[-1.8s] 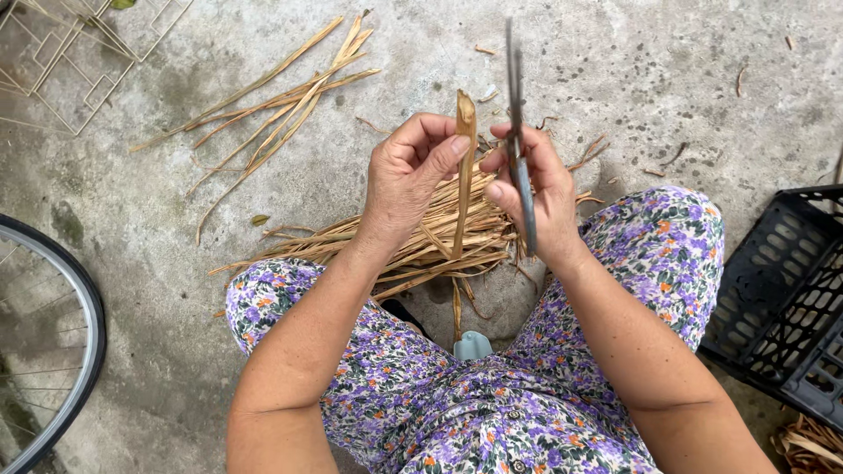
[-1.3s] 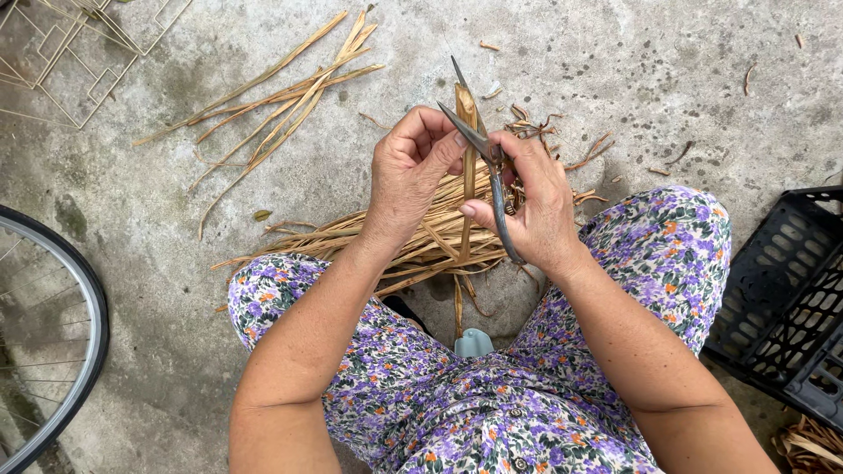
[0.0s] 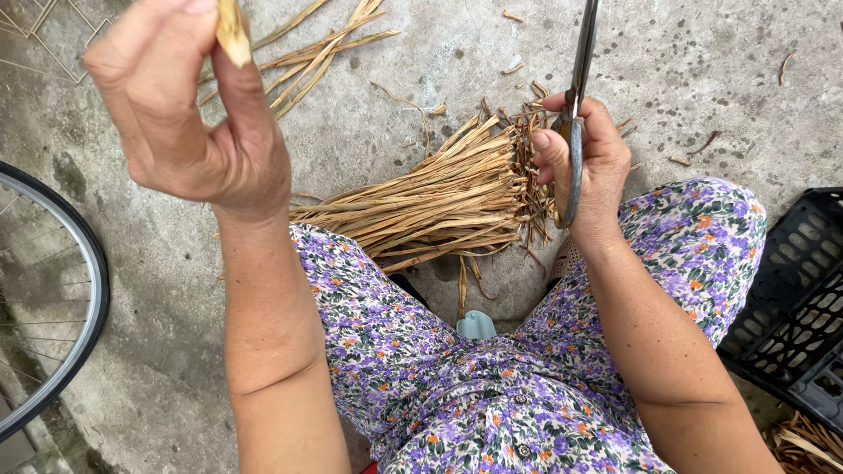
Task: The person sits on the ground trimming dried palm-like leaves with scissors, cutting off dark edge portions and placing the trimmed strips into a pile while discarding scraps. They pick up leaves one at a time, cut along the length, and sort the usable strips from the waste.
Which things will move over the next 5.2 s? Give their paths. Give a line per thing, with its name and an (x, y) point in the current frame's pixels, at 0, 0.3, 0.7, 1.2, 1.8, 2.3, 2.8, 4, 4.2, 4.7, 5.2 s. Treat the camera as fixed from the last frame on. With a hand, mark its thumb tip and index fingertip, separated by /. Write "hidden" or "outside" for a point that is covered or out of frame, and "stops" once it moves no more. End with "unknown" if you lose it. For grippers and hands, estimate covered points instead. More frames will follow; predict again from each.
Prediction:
large metal scissors: (572, 116) (586, 105) (606, 109) (600, 94) (601, 95) (601, 94) (630, 99) (517, 149) (519, 149) (520, 146) (532, 140)
single dried leaf strip: (233, 29) (262, 71) (283, 103) stops
bunch of three dried leaves: hidden hidden hidden hidden (473, 147) (452, 92) (501, 158) (464, 137) (468, 138) stops
left hand: (240, 31)/(217, 23) (337, 51)/(307, 33) (435, 157)/(440, 148) (460, 175)/(453, 167) (457, 167)/(456, 162) (461, 99)/(470, 91) (506, 166)/(522, 160) (484, 141)/(476, 130) (488, 140)/(481, 127) (487, 139)/(485, 122) (487, 147)/(487, 133)
right hand: (535, 129)/(549, 106) (556, 117)/(563, 102) (576, 111)/(579, 103) (574, 94)/(574, 86) (577, 93)/(572, 88) (560, 108)/(571, 82) (558, 142)/(591, 79) (486, 195)/(503, 125) (488, 189)/(501, 132) (487, 182)/(496, 149) (503, 168)/(510, 147)

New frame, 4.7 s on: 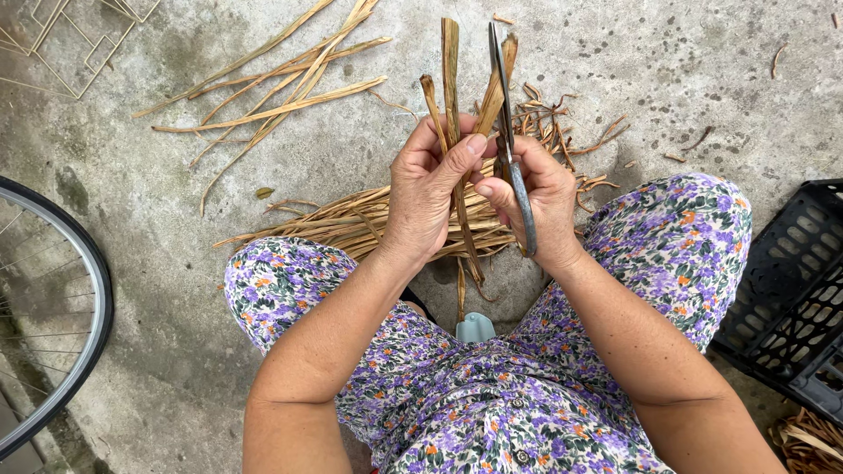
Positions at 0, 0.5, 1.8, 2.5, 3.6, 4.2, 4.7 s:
large metal scissors: (508, 147) (520, 141) (575, 132) (607, 112) (599, 125) (592, 128) (516, 146)
bunch of three dried leaves: (458, 138) (458, 145) (509, 146) (505, 145) (478, 161) (482, 163) (446, 147)
left hand: (475, 142)/(472, 125) (475, 150)/(475, 135) (512, 169)/(512, 116) (502, 157)/(505, 114) (506, 171)/(510, 149) (508, 174)/(508, 164) (466, 134)/(473, 125)
right hand: (476, 184)/(485, 151) (492, 170)/(499, 149) (502, 160)/(546, 124) (537, 133)/(576, 94) (517, 153)/(557, 97) (508, 155)/(550, 104) (472, 182)/(511, 112)

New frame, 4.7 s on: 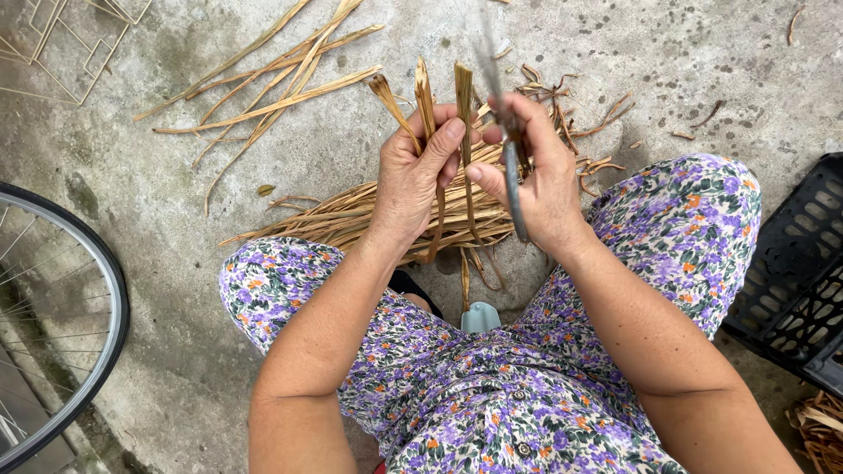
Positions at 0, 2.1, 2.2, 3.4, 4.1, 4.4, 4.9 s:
large metal scissors: (507, 134) (574, 88) (574, 85) (574, 82) (547, 116) (545, 109) (552, 114)
bunch of three dried leaves: (435, 138) (265, 96) stops
pair of dried leaves: hidden hidden hidden (423, 89) (319, 92) (328, 108) (418, 113)
left hand: (455, 124)/(464, 114) (336, 99)/(307, 63) (382, 141)/(368, 118) (431, 106)/(428, 109) (339, 82)/(343, 59) (344, 103)/(356, 89) (436, 125)/(437, 105)
right hand: (463, 174)/(501, 98) (551, 97)/(543, 94) (548, 96)/(547, 87) (542, 98)/(548, 66) (516, 147)/(524, 102) (509, 144)/(520, 101) (516, 151)/(529, 112)

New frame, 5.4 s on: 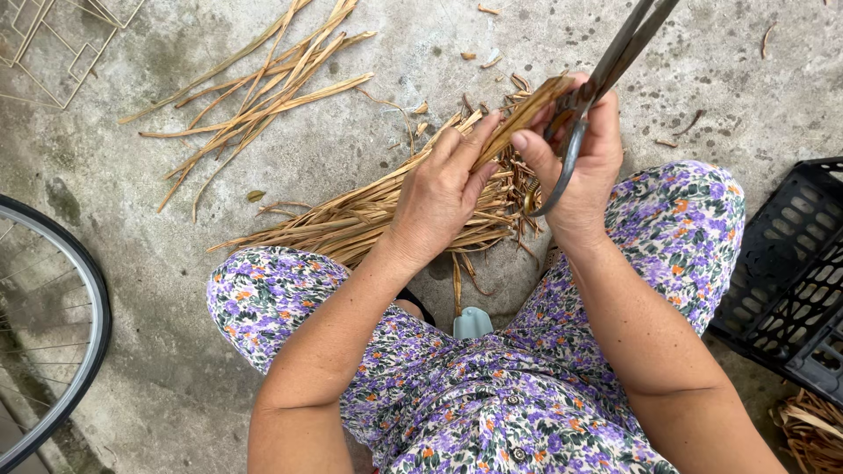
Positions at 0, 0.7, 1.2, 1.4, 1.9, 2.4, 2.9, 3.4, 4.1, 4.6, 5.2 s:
large metal scissors: (581, 103) (584, 97) (514, 140) (512, 140) (510, 144) (498, 136) (491, 127) (494, 118) (496, 125) (495, 131) (553, 95)
pair of dried leaves: (511, 128) (497, 141) (425, 128) (426, 130) (420, 136) (416, 130) (442, 133) (455, 132) (464, 134) (464, 135) (483, 140)
left hand: (499, 171)/(494, 110) (486, 155)/(488, 142) (435, 132)/(426, 125) (428, 126)/(428, 123) (417, 123)/(421, 123) (412, 115)/(422, 103) (444, 117)/(449, 99) (455, 116)/(449, 120) (464, 124)/(461, 120) (462, 127)/(460, 123) (483, 142)/(486, 132)
right hand: (513, 133)/(561, 91) (516, 138)/(552, 89) (485, 181)/(497, 117) (480, 181)/(490, 124) (484, 184)/(490, 140) (457, 187)/(490, 118) (444, 178)/(495, 108) (446, 175)/(502, 93) (453, 166)/(499, 102) (459, 165)/(483, 113) (501, 127)/(526, 90)

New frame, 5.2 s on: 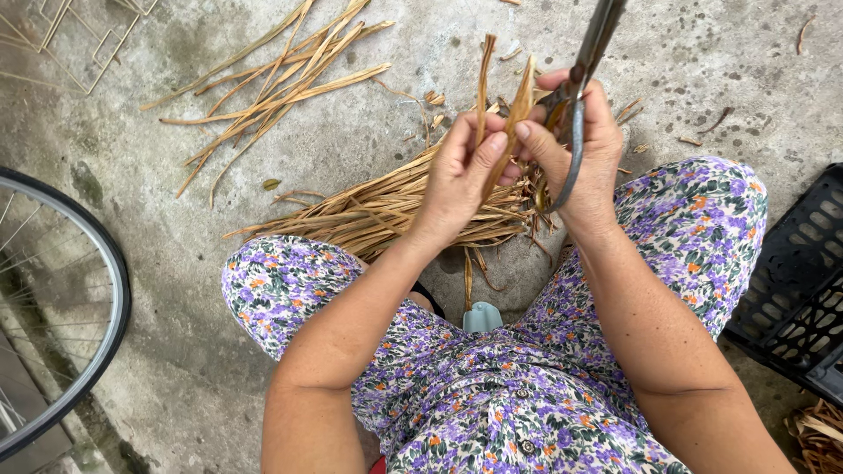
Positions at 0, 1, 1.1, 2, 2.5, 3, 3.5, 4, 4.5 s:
large metal scissors: (574, 90) (620, 78) (620, 90) (594, 88) (594, 81) (588, 59) (616, 66) (613, 75) (610, 85)
pair of dried leaves: (501, 134) (262, 88) (240, 84) stops
bunch of broad dried leaves: hidden hidden hidden hidden (464, 113) (453, 79) (503, 119) (493, 148) (472, 153)
left hand: (500, 136)/(504, 126) (215, 58)/(199, 45) unknown
right hand: (520, 121)/(547, 83) (590, 89)/(590, 73) (591, 94)/(588, 84) (563, 96)/(567, 69) (566, 94)/(568, 65) (563, 98)/(564, 71) (562, 115)/(592, 54) (544, 126)/(580, 61) (535, 140)/(574, 73)

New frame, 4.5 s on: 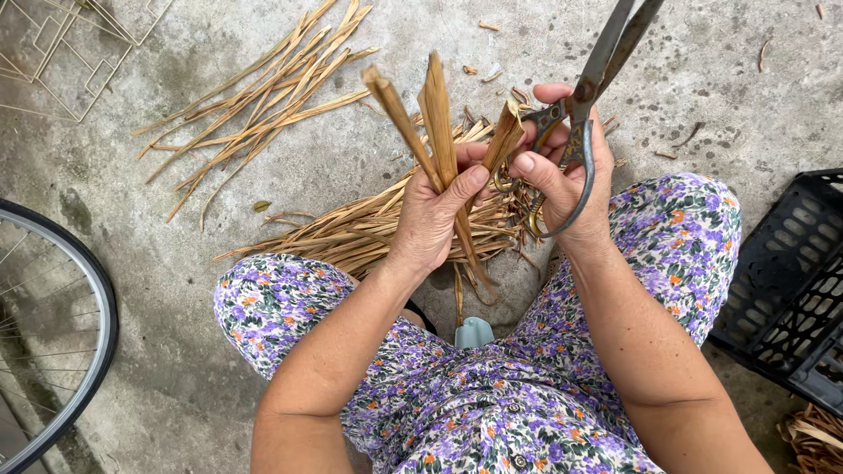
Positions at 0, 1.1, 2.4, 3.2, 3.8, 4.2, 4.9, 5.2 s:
large metal scissors: (580, 105) (478, 153) (564, 131) (555, 120) (514, 161) (529, 144) (488, 145) (485, 148)
bunch of broad dried leaves: (454, 171) (433, 156) (485, 153) (443, 170) (404, 154) (406, 160) (434, 164) (431, 160)
left hand: (481, 173)/(486, 155) (443, 147)/(444, 145) (497, 178)/(490, 136) (466, 166)/(465, 156) (432, 159)/(427, 150) (435, 154)/(427, 147) (459, 150)/(448, 137) (451, 145)/(448, 133)
right hand: (513, 158)/(546, 95) (444, 206)/(479, 134) (500, 155)/(541, 118) (507, 151)/(527, 107) (491, 199)/(496, 143) (493, 172)/(512, 125) (447, 200)/(492, 126) (442, 202)/(489, 127)

